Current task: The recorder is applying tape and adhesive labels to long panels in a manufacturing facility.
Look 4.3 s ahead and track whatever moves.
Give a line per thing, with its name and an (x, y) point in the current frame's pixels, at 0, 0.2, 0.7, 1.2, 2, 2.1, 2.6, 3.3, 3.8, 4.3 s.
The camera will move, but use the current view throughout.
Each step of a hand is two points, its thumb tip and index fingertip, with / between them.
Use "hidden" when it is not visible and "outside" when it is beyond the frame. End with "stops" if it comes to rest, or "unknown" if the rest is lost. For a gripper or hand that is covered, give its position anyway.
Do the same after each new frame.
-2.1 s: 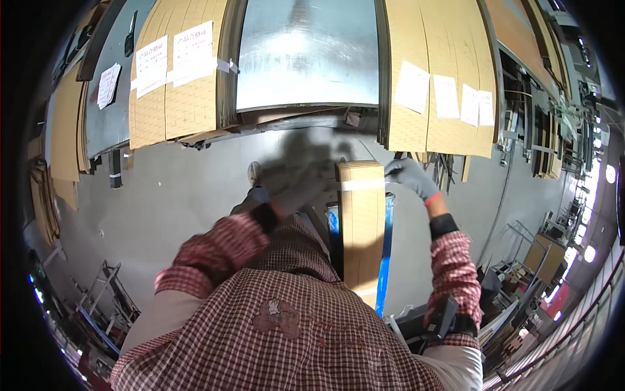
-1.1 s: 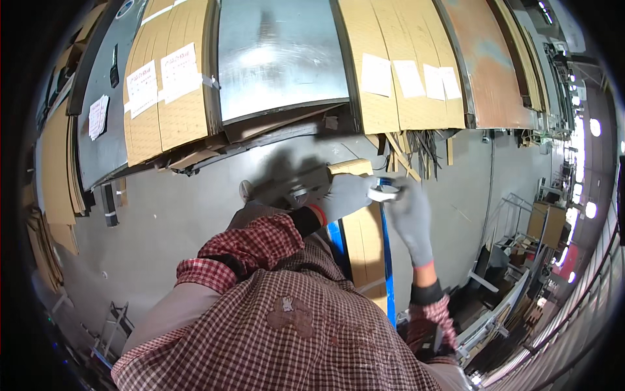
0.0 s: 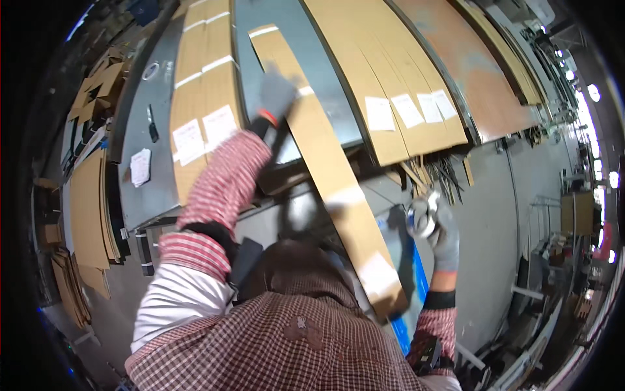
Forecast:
bundle of long tan panels: (322, 156) (285, 79) (275, 56) (288, 81) stops
bundle of long tan panels: (350, 59) (350, 59) (350, 59) (350, 59) (350, 59) (353, 52) (376, 110) (387, 134) stops
roll of white tape: (422, 218) (408, 240) (416, 243) (437, 218) (397, 176) (401, 176) (440, 240) (439, 202) hidden hidden
left hand: (312, 95)/(306, 91) (323, 122)/(318, 109) (289, 184)/(293, 165) (361, 163)/(351, 166) (382, 148)/(380, 151) (387, 154)/(383, 153) (412, 236)/(409, 229) (381, 227)/(376, 209) (391, 214)/(393, 213) (385, 218)/(387, 214)
right hand: (435, 210)/(429, 203) (421, 237)/(419, 223) (414, 238)/(417, 236) (428, 216)/(434, 217) (410, 151)/(396, 154) (407, 154)/(398, 157) (427, 234)/(421, 229) (434, 210)/(427, 202) (404, 198)/(401, 188) (401, 215)/(421, 190)

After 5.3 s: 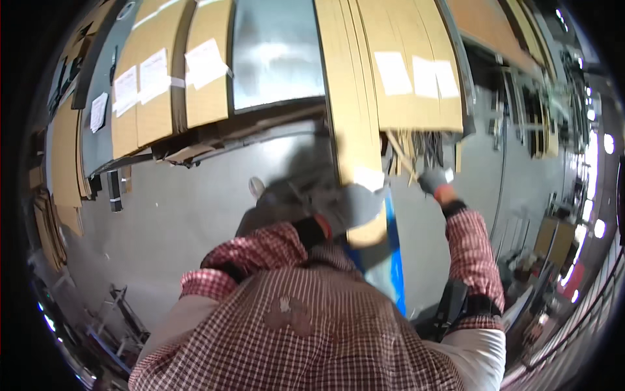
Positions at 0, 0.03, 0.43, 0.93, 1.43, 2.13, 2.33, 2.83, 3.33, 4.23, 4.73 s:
bundle of long tan panels: (351, 93) (351, 93) (363, 129) (360, 125) (360, 125) (360, 125) (360, 125) (368, 177) (369, 178) (375, 236) (375, 236)
roll of white tape: (444, 176) (445, 182) (394, 210) (407, 166) (398, 165) (387, 164) (429, 160) (393, 212) (389, 179) (348, 183) (325, 186)
left hand: (378, 203)/(380, 184) (377, 203)/(378, 185) (353, 197)/(343, 166) (317, 176)/(314, 151) (333, 173)/(340, 171) (378, 183)/(377, 166) (373, 182)/(374, 164) (355, 213)/(345, 190) (346, 138)/(331, 117) (352, 191)/(357, 182) (322, 188)/(331, 181)
right hand: (403, 177)/(405, 174) (405, 174)/(408, 171) (392, 212)/(393, 211) (406, 170)/(398, 166) (342, 181)/(370, 154) (387, 168)/(387, 158) (403, 170)/(407, 168) (395, 210)/(391, 207) (387, 178)/(383, 175) (372, 178)/(372, 173) (349, 203)/(383, 175)

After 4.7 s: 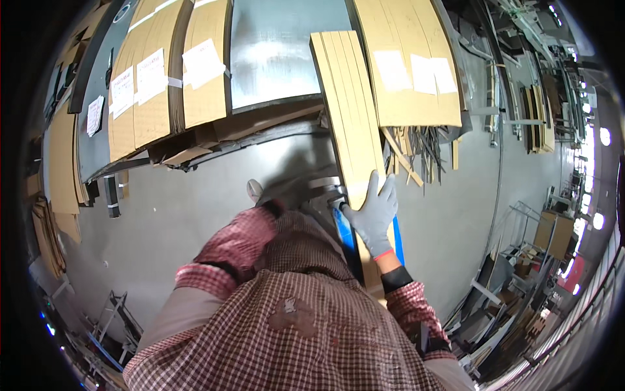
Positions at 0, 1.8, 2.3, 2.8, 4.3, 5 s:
bundle of long tan panels: (362, 171) (362, 171) (362, 171) (362, 171) (294, 34) outside
roll of white tape: (322, 186) (369, 207) (374, 211) (378, 214) (372, 231) hidden
left hand: (319, 188)/(328, 181) (355, 214)/(350, 170) (351, 190)/(354, 185) (350, 206)/(356, 199) outside (183, 208)/(189, 199)
right hand: (347, 202)/(380, 172) (372, 215)/(351, 199) (372, 175)/(371, 175) (344, 195)/(372, 166) (359, 246)/(355, 216) (231, 11)/(235, 17)

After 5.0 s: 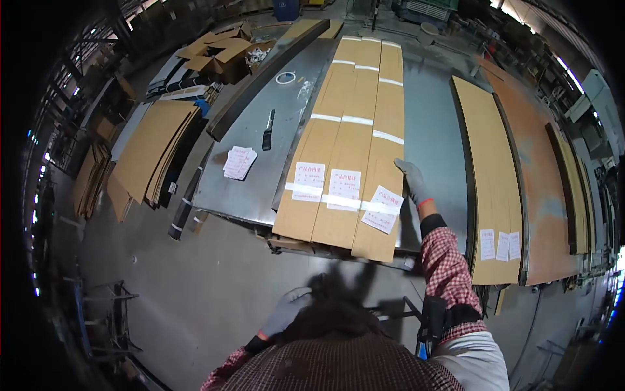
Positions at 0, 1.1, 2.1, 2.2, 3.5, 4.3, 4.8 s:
bundle of long tan panels: (389, 127) (386, 152) stops
bundle of long tan panels: (478, 171) (478, 171) (482, 254) (481, 255) (486, 291) stops
roll of white tape: hidden (480, 303) (471, 346) (471, 347) hidden (502, 315) (483, 327)
left hand: (308, 298)/(312, 292) (463, 261)/(458, 260) (462, 335)/(455, 331) (462, 339)/(452, 333) (443, 321)/(446, 317) (474, 333)/(480, 318) (466, 337)/(464, 316)
right hand: (395, 159)/(391, 162) (492, 289)/(482, 290) (467, 337)/(463, 336) (467, 339)/(462, 337) (449, 320)/(476, 307) (485, 314)/(484, 311) (485, 332)/(479, 324)

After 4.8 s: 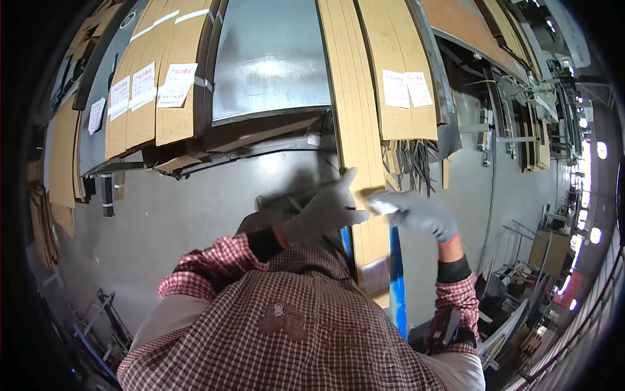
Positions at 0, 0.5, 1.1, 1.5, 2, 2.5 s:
bundle of long tan panels: (359, 142) (359, 142) (359, 142) (359, 142) (362, 168) (368, 207)
roll of white tape: (382, 205) (387, 198) (392, 191) (390, 187) (385, 187) (365, 224)
left hand: (361, 222)/(356, 191) (348, 205)/(351, 197) (379, 202)/(381, 192) (377, 208)/(379, 182) (354, 200)/(344, 180) (336, 232)/(334, 200)
right hand: (388, 213)/(374, 202) (366, 189)/(363, 185) (358, 206)/(374, 182) (387, 193)/(384, 187) (386, 187)/(383, 183) (371, 238)/(359, 224)

